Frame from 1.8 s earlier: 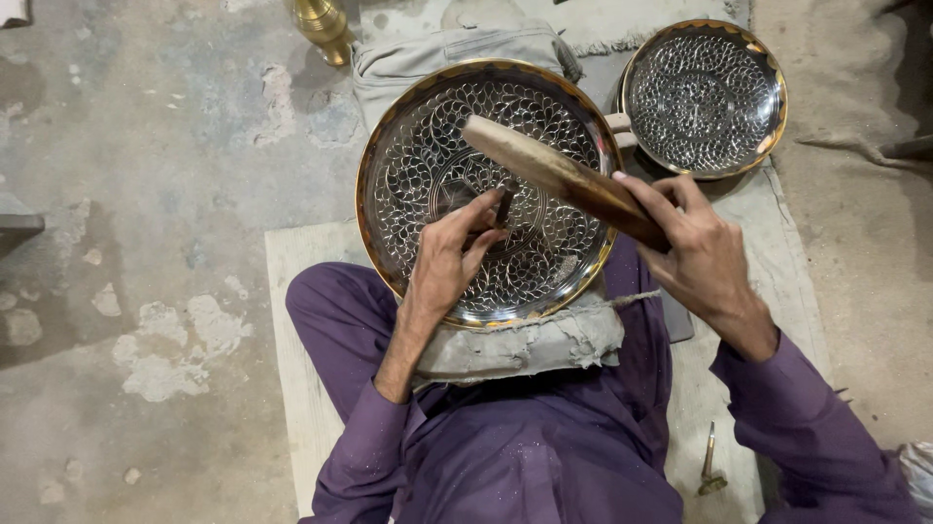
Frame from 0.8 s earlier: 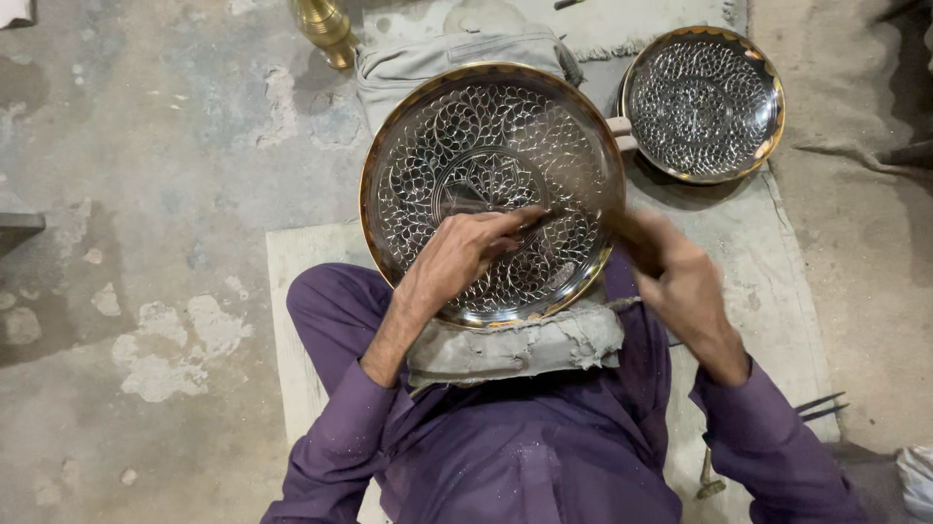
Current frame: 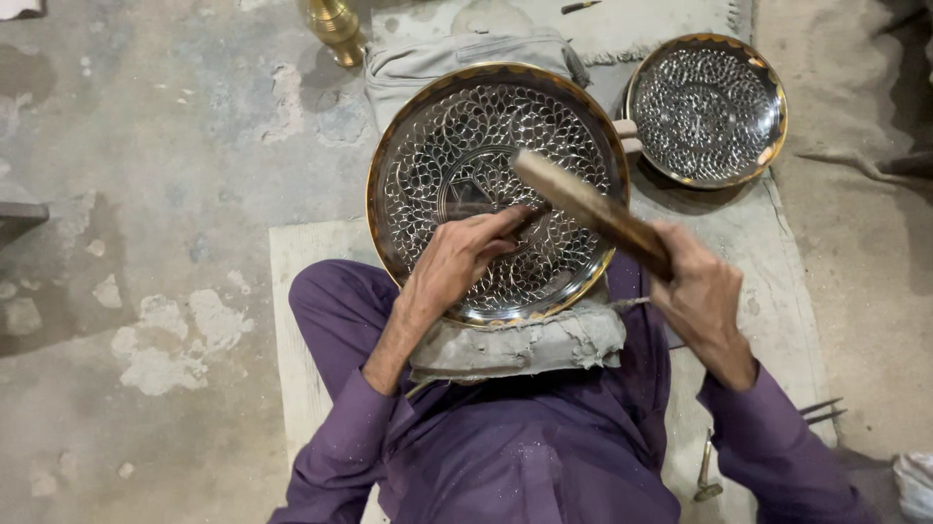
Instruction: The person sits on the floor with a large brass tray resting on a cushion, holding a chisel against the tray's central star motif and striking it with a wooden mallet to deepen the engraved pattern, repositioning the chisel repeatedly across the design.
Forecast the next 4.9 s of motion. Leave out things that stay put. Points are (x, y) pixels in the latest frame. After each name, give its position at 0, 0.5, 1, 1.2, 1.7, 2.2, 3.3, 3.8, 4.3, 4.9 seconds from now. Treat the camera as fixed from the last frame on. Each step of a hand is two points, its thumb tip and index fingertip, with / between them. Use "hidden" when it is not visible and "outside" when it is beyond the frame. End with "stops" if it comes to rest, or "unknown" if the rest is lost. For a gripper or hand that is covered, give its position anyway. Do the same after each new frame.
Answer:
long wooden mallet: (605, 218) (621, 178) (586, 153) (563, 165) (606, 173) (579, 175) (643, 122) (592, 161) (562, 158) (621, 224)
small dark chisel: (528, 220) (490, 201) (498, 205) (492, 206) (494, 203) (511, 207) (483, 209) (494, 211) (501, 210) (532, 222)
left hand: (512, 247)/(526, 200) (493, 225)/(488, 183) (498, 228)/(494, 187) (496, 228)/(485, 187) (499, 221)/(492, 183) (501, 230)/(507, 187) (495, 234)/(480, 189) (500, 234)/(490, 192) (506, 230)/(499, 194) (516, 247)/(532, 202)
right hand: (653, 259)/(650, 227) (639, 244)/(656, 185) (638, 213)/(624, 148) (623, 202)/(599, 142) (636, 193)/(609, 139) (643, 211)/(634, 165) (622, 195)/(645, 159) (632, 223)/(639, 158) (630, 196)/(597, 156) (658, 249)/(651, 204)

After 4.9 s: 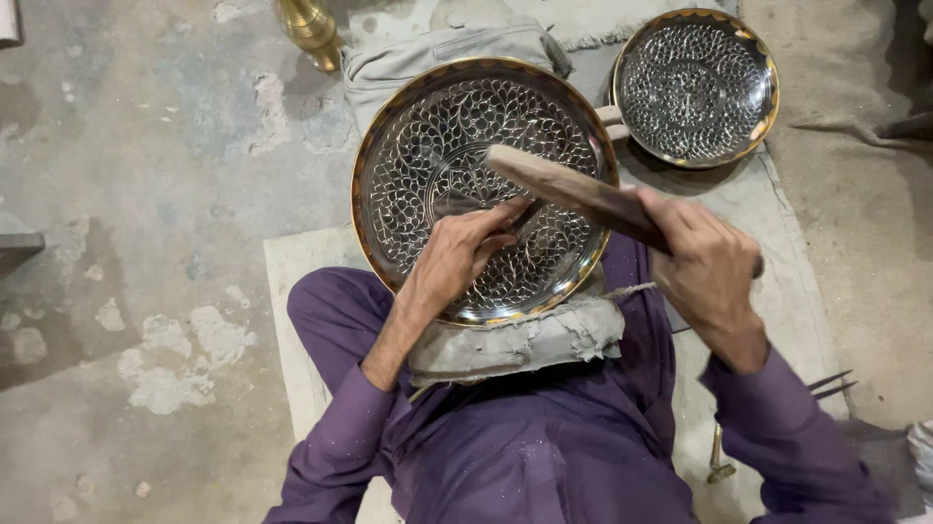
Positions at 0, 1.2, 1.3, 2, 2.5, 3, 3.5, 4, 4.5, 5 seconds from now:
long wooden mallet: (615, 211) (622, 264) (674, 280) (655, 272) (620, 251) (642, 126) (578, 236) (692, 201) (628, 169) (624, 167)
small dark chisel: (525, 215) (546, 247) (544, 246) (541, 248) (532, 229) (431, 242) (422, 120) (483, 189) (512, 203) (496, 197)
left hand: (511, 242)/(523, 195) (516, 245)/(557, 231) (512, 245)/(555, 231) (503, 240)/(554, 230) (508, 243)/(539, 213) (453, 237)/(432, 210) (433, 114)/(428, 79) (486, 219)/(479, 174) (497, 231)/(518, 189) (493, 220)/(493, 179)
right hand: (654, 234)/(643, 189) (635, 272)/(648, 254) (634, 274)/(645, 253) (634, 273)/(646, 256) (643, 268)/(644, 245) (611, 189)/(625, 163) (586, 286)/(595, 259) (600, 277)/(614, 261) (645, 226)/(662, 171) (652, 187)/(635, 136)

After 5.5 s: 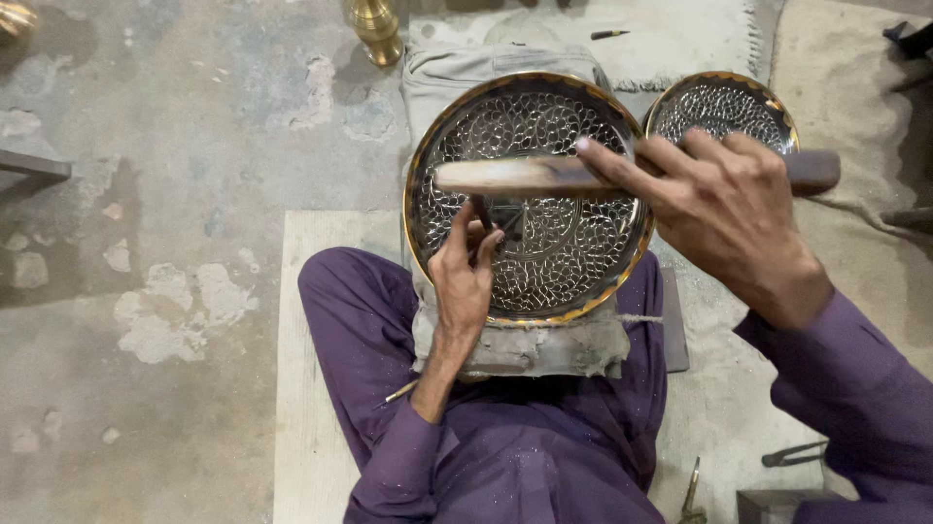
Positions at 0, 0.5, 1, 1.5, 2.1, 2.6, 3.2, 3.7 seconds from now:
long wooden mallet: (634, 175) (628, 172) (594, 167) (591, 180) (617, 174) (588, 182) (608, 212) (649, 246)
small dark chisel: (483, 214) (474, 224) (479, 221) (477, 227) (476, 226) (481, 226) (402, 234) (467, 207)
left hand: (496, 232)/(476, 194) (492, 236)/(465, 208) (493, 233)/(470, 203) (494, 235)/(475, 216) (496, 237)/(477, 221) (499, 239)/(476, 216) (432, 237)/(407, 213) (481, 234)/(460, 180)
right hand: (639, 174)/(591, 142) (615, 169)/(553, 138) (615, 175)/(559, 137) (608, 180)/(546, 155) (609, 175)/(550, 145) (609, 184)/(557, 144) (633, 249)/(624, 204) (575, 313)/(585, 306)

